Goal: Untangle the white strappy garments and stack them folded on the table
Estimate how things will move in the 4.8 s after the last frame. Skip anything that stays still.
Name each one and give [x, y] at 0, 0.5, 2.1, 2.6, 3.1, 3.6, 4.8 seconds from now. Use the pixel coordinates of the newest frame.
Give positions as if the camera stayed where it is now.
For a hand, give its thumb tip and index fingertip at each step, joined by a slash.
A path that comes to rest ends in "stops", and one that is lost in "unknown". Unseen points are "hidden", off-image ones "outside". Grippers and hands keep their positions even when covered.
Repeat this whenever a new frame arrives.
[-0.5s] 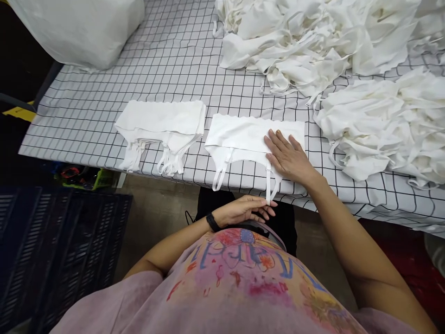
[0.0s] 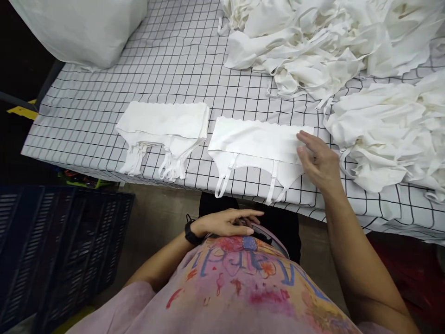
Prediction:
white strappy camisole top: [260, 146] [260, 147] [155, 215] [160, 139] [176, 129] [180, 128] [171, 129]
left hand: [254, 234]/[267, 214] [220, 129]/[221, 124] outside [98, 113]/[98, 109] [127, 105]/[125, 100] [131, 106]/[128, 102] [127, 111]/[123, 102]
right hand: [300, 148]/[294, 134] [316, 135]/[314, 137] [249, 186]/[258, 170] [186, 121]/[192, 121] [199, 110]/[205, 113] [202, 108]/[207, 110] [188, 139]/[187, 128]

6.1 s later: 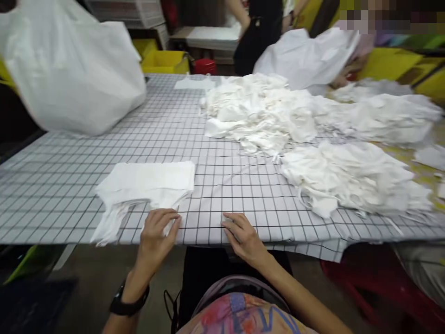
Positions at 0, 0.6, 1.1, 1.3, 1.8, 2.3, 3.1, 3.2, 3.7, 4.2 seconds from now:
white strappy camisole top: hidden hidden [346, 177] [353, 180] [294, 181] [245, 208] [313, 267] [303, 257] [282, 236] [283, 211]
left hand: [177, 218]/[179, 217] [316, 191]/[320, 188] [349, 175]/[351, 160] [355, 165]/[352, 161] [319, 164]/[300, 162] [263, 202]/[250, 191] [273, 227]/[262, 200] [285, 238]/[284, 207] [273, 202]/[267, 190] [248, 177]/[244, 170]
right hand: [227, 230]/[218, 224] [364, 188]/[358, 179] [369, 159]/[355, 154] [376, 148]/[363, 146] [300, 198]/[309, 169] [248, 225]/[251, 196] [291, 218]/[310, 230] [281, 218]/[296, 229] [281, 212]/[291, 223] [314, 202]/[306, 204]

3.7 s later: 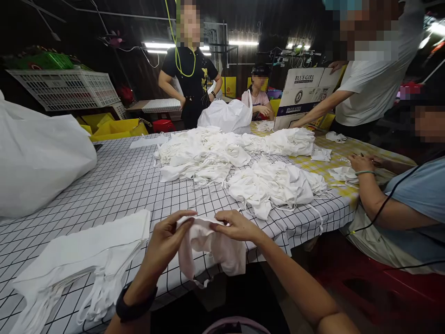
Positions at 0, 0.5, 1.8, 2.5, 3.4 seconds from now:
white strappy camisole top: [212, 246] [209, 225] [207, 246] [204, 244] [193, 228]
left hand: [194, 220]/[196, 213] [171, 207]/[172, 203] [211, 224]/[212, 214] [203, 226]/[201, 229] [169, 208]/[168, 214]
right hand: [210, 227]/[222, 233] [231, 210]/[233, 213] [203, 225]/[206, 225] [204, 225]/[209, 225] [216, 206]/[223, 209]

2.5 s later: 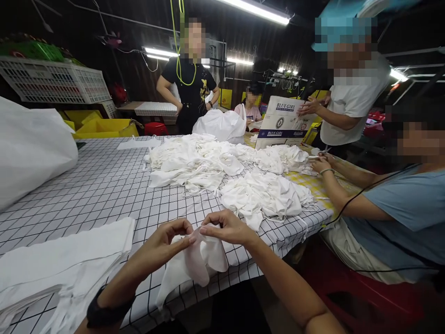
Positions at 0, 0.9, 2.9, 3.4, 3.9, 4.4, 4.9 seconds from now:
white strappy camisole top: [196, 258] [169, 251] [178, 255] [183, 238] [179, 247] [173, 254] [187, 243]
left hand: [196, 238]/[194, 241] [162, 218]/[159, 224] unknown
right hand: [198, 237]/[202, 236] [211, 217]/[216, 220] [247, 220]/[251, 224] [246, 214]/[245, 217] [246, 217]/[242, 218] [247, 219]/[245, 221] [224, 213]/[224, 213]

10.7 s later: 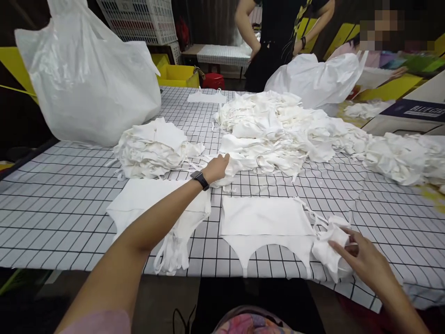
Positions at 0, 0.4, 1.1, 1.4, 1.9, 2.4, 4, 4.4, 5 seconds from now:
crumpled white strappy garment: [332, 246] [344, 222] [169, 98] [105, 72] [135, 143] [121, 148] hidden hidden hidden
white garment with tangled strap: [224, 172] [221, 167] [210, 157] [210, 157] [219, 160] [229, 160] [315, 147] [414, 157] [345, 189]
left hand: [220, 174]/[227, 162] [211, 157]/[217, 153] [184, 96]/[177, 65] [92, 56]/[84, 40] [146, 146]/[144, 132] [221, 165]/[224, 159] [256, 147]/[253, 155] [244, 139]/[243, 147] [273, 175]/[270, 175]
right hand: [329, 242]/[336, 233] [350, 207]/[355, 209] [161, 76]/[167, 78] [148, 82]/[149, 70] [227, 164]/[229, 158] [236, 150]/[239, 159] unknown

